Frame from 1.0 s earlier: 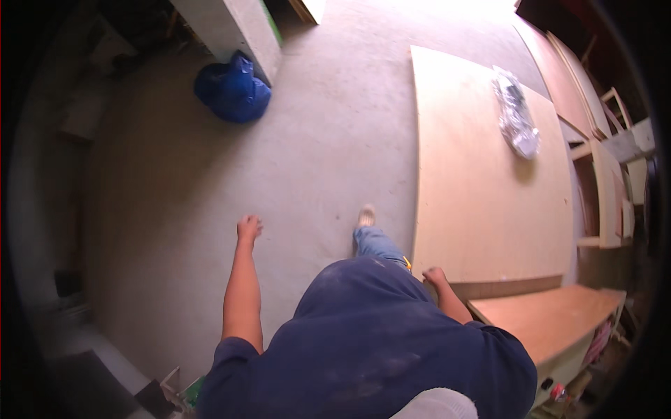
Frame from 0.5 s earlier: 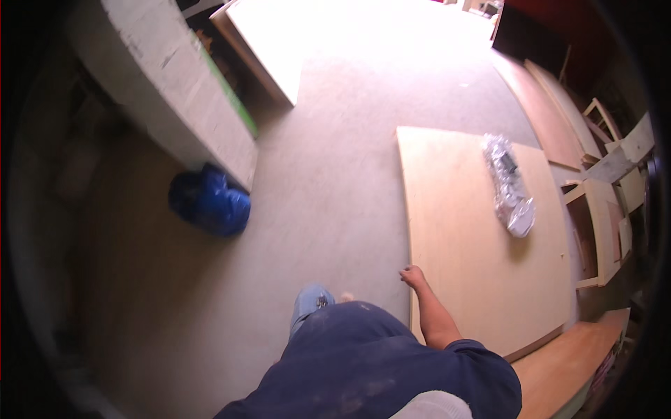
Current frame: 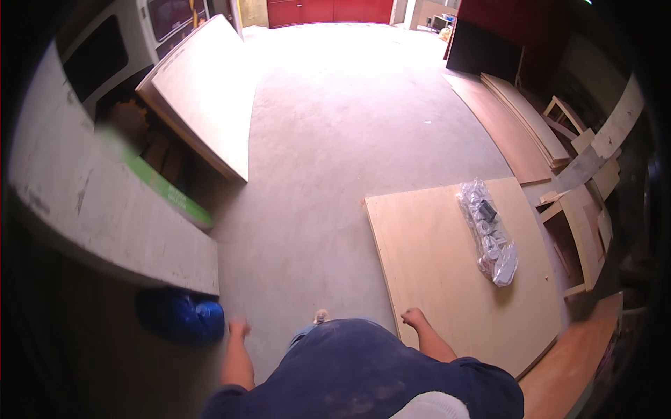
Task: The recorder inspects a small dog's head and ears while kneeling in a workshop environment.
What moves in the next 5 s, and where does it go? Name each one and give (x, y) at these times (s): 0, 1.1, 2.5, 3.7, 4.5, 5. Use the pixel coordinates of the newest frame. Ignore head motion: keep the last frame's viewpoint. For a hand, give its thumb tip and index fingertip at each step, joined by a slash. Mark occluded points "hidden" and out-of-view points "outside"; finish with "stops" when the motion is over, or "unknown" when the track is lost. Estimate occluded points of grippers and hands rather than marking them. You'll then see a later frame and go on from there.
left hand: (247, 317)/(247, 317) (296, 149)/(294, 152) (362, 97)/(360, 101) (356, 96)/(353, 100) (351, 104)/(348, 109) (352, 80)/(351, 84)
right hand: (401, 315)/(404, 319) (412, 217)/(411, 224) (426, 152)/(426, 157) (424, 141)/(424, 145) (428, 137)/(428, 139) (414, 88)/(414, 89)

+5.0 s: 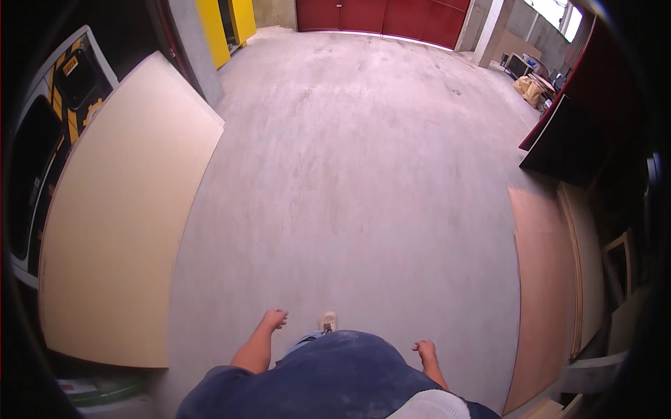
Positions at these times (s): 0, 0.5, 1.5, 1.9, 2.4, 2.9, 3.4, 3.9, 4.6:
left hand: (287, 313)/(286, 314) (303, 225)/(300, 230) (340, 89)/(338, 92) (340, 102)/(339, 106) (334, 56)/(333, 59) (335, 56)/(333, 59) (330, 46)/(329, 49) (332, 26)/(331, 28) (330, 33)/(331, 34)
right hand: (415, 345)/(414, 345) (429, 271)/(428, 277) (416, 150)/(418, 153) (404, 79)/(405, 83) (399, 86)/(400, 86) (389, 67)/(390, 66) (376, 45)/(378, 47) (375, 50)/(376, 51) (363, 30)/(365, 31)

